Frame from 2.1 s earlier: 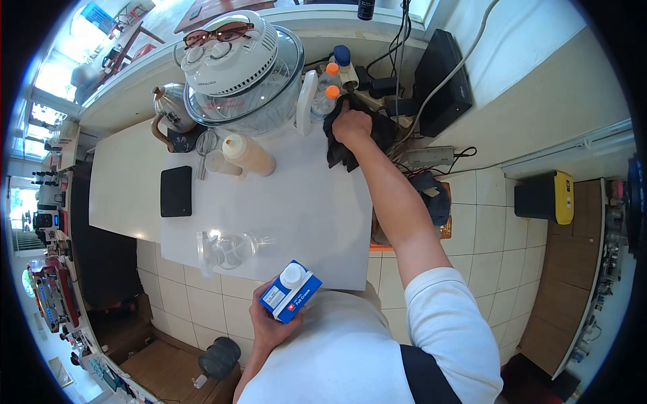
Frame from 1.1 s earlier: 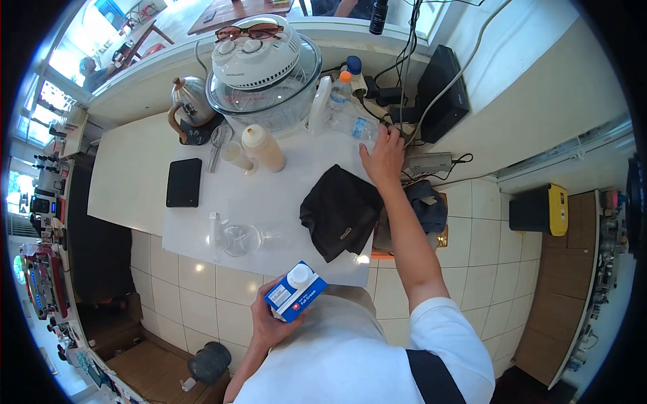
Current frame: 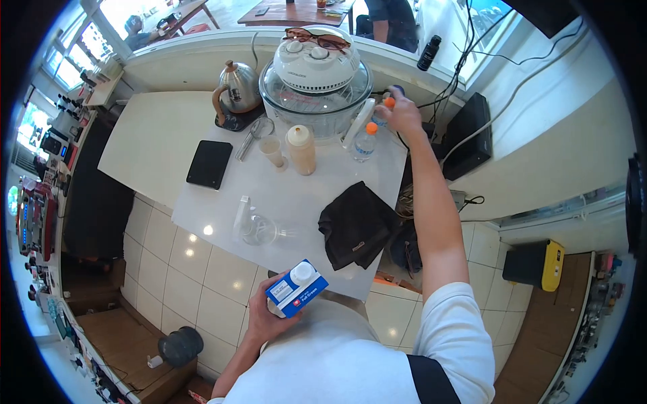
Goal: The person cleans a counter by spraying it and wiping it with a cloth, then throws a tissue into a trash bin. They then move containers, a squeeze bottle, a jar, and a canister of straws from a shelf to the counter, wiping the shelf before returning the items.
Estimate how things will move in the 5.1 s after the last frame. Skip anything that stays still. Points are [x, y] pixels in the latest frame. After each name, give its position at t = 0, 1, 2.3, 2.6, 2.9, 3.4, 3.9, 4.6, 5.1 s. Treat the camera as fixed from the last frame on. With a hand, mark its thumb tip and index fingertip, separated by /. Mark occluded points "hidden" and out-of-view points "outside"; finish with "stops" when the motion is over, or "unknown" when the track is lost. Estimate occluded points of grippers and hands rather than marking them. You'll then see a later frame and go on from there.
black cloth: [358, 225] [365, 217] [398, 190] [393, 219] [384, 193] [377, 227] [367, 263] [338, 264] [247, 207]
blue milk carton: [296, 289] [303, 284] [309, 279] [298, 278] [299, 274] [309, 232] [335, 168] [338, 174] [338, 174]
clear spray bottle: [252, 225] [252, 225] [252, 225] [252, 225] [252, 225] [252, 225] [252, 225] [250, 223] [180, 276]
left hand: [303, 310]/[282, 277] [311, 302]/[293, 269] [318, 302]/[301, 267] [307, 299]/[289, 267] [307, 294]/[288, 262] [322, 253]/[300, 224] [357, 191]/[320, 165] [258, 220]/[245, 207] [183, 273]/[181, 265]
right hand: [378, 104]/[391, 98] [334, 229]/[357, 201] [387, 192]/[400, 178] [379, 229]/[396, 203] [364, 206]/[375, 179] [358, 251]/[368, 224] [346, 290]/[352, 260] [314, 280]/[319, 252] [230, 212]/[232, 188]

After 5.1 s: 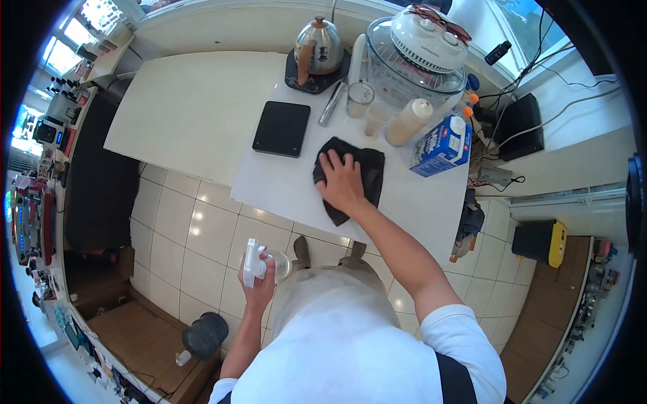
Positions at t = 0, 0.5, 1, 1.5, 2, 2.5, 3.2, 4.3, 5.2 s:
black cloth: [350, 177] [347, 157] [382, 196] [379, 187] [306, 245] [358, 214] [410, 236] [451, 197] [470, 182]
clear spray bottle: [265, 265] [247, 259] [256, 253] [252, 261] [239, 262] [234, 258] [262, 259] [325, 229] [369, 225]
left hand: [271, 260]/[264, 251] [256, 257]/[253, 246] [265, 252]/[262, 242] [263, 261]/[259, 250] [242, 258]/[241, 252] [233, 254]/[233, 249] [263, 257]/[265, 245] [325, 227]/[325, 216] [368, 222]/[366, 211]
right hand: [322, 183]/[325, 155] [322, 149]/[338, 124] [363, 180]/[381, 160] [363, 166]/[378, 149] [284, 239]/[273, 225] [408, 216]/[425, 198] [392, 224]/[412, 207] [445, 190]/[455, 174] [471, 173]/[474, 168]

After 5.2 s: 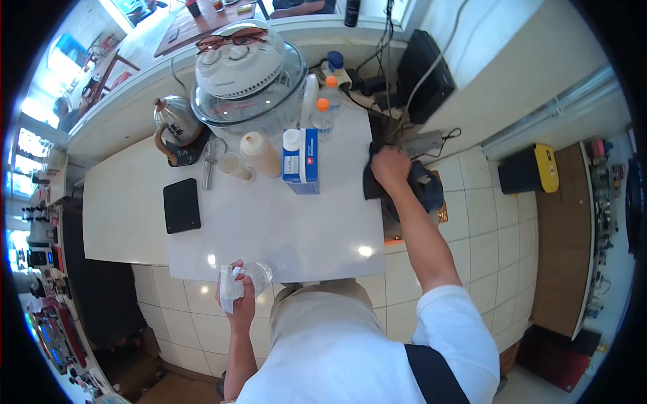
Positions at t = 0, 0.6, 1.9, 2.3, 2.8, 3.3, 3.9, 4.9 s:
black cloth: [380, 172] [364, 147] [191, 267] [169, 210] [189, 206] [204, 194] [177, 218] [203, 265]
clear spray bottle: [246, 281] [246, 265] [249, 241] stops
black square digital scale: [182, 205] [182, 205] [159, 225] [134, 282] [142, 293] [147, 292] [144, 291] [150, 253]
left hand: [245, 277]/[240, 268] [249, 258]/[242, 251] [160, 240]/[138, 216] [135, 289]/[118, 276] [141, 298]/[128, 289] [146, 300]/[133, 287] [144, 298]/[129, 285] [153, 272]/[129, 242]
right hand: [378, 161]/[382, 151] [357, 143]/[359, 122] [189, 270]/[190, 249] [161, 205]/[167, 184] [185, 197]/[194, 178] [197, 183]/[202, 165] [173, 213]/[170, 195] [195, 256]/[194, 237]

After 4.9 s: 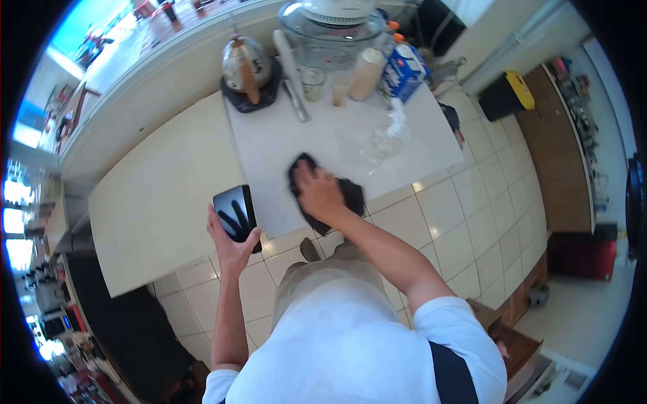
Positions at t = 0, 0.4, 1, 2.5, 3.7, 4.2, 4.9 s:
black cloth: [323, 195] [370, 203] [460, 170] [436, 165] [205, 280] [160, 247] [148, 274]
clear spray bottle: [386, 136] [386, 136] [386, 136] [311, 294] [170, 308] [129, 299] [118, 250]
black square digital scale: [237, 216] [265, 157] [267, 147] stops
left hand: [256, 230]/[208, 205] [290, 168]/[246, 140] [402, 152]/[374, 120] [313, 285]/[293, 286] [167, 296]/[163, 292] [118, 283]/[121, 284] [114, 231]/[116, 234]
right hand: [303, 194]/[299, 172] [352, 202]/[351, 178] [464, 167]/[466, 147] [431, 158]/[429, 146] [193, 264]/[192, 262] [152, 229]/[153, 230] [145, 252]/[146, 249]

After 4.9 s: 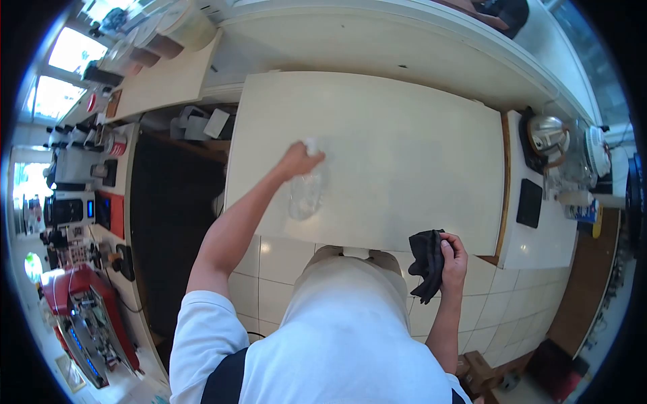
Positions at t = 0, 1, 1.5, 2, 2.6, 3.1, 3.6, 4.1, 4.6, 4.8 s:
black cloth: [427, 265] [497, 283] [507, 289] [513, 257] [479, 117] [496, 149] [490, 220] [476, 109] [471, 209] [493, 158]
clear spray bottle: [306, 184] [440, 233] [463, 154] [468, 237] [426, 219] [425, 217] [427, 215] [426, 211] [423, 219] [418, 228]
left hand: [322, 157]/[310, 159] [464, 218]/[447, 213] [483, 142]/[469, 135] [480, 231]/[478, 223] [425, 220]/[425, 205] [424, 220]/[421, 203] [425, 218]/[423, 202] [427, 217]/[424, 203] [423, 219]/[421, 205] [421, 224]/[418, 213]
right hand: [444, 241]/[440, 236] [513, 271]/[510, 266] [515, 279]/[517, 273] [512, 259]/[521, 249] [463, 106]/[469, 93] [486, 142]/[496, 132] [477, 218]/[490, 204] [458, 97]/[463, 88] [449, 213]/[459, 191] [480, 145]/[491, 135]

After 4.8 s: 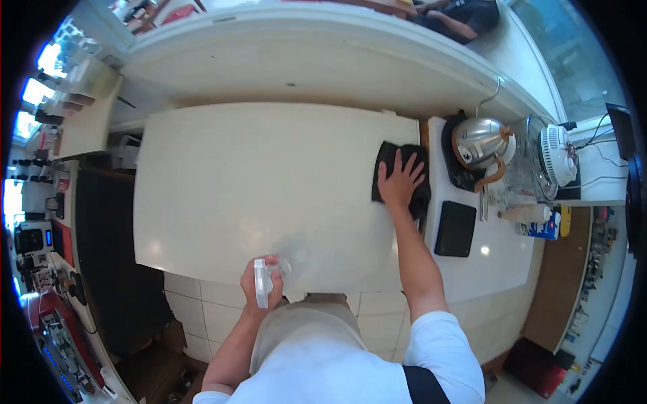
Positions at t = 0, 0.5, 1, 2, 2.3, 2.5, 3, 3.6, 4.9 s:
black cloth: [401, 179] [341, 271] [299, 243] [257, 171] [297, 251] [312, 172] [180, 210] [162, 134] [168, 210]
clear spray bottle: [269, 277] [248, 295] [234, 315] [212, 324] [196, 304] [179, 300] [154, 301] [145, 305] [157, 322]
left hand: [274, 272]/[270, 261] [251, 287]/[246, 277] [232, 308]/[221, 295] [212, 318]/[202, 309] [196, 298]/[189, 288] [180, 294]/[175, 286] [156, 296]/[150, 288] [146, 301]/[142, 295] [158, 316]/[153, 312]
right hand: [383, 166]/[400, 151] [314, 283]/[318, 259] [271, 250]/[277, 225] [231, 185]/[229, 160] [275, 269]/[274, 242] [291, 170]/[302, 146] [166, 230]/[160, 210] [146, 151]/[148, 126] [166, 221]/[156, 205]

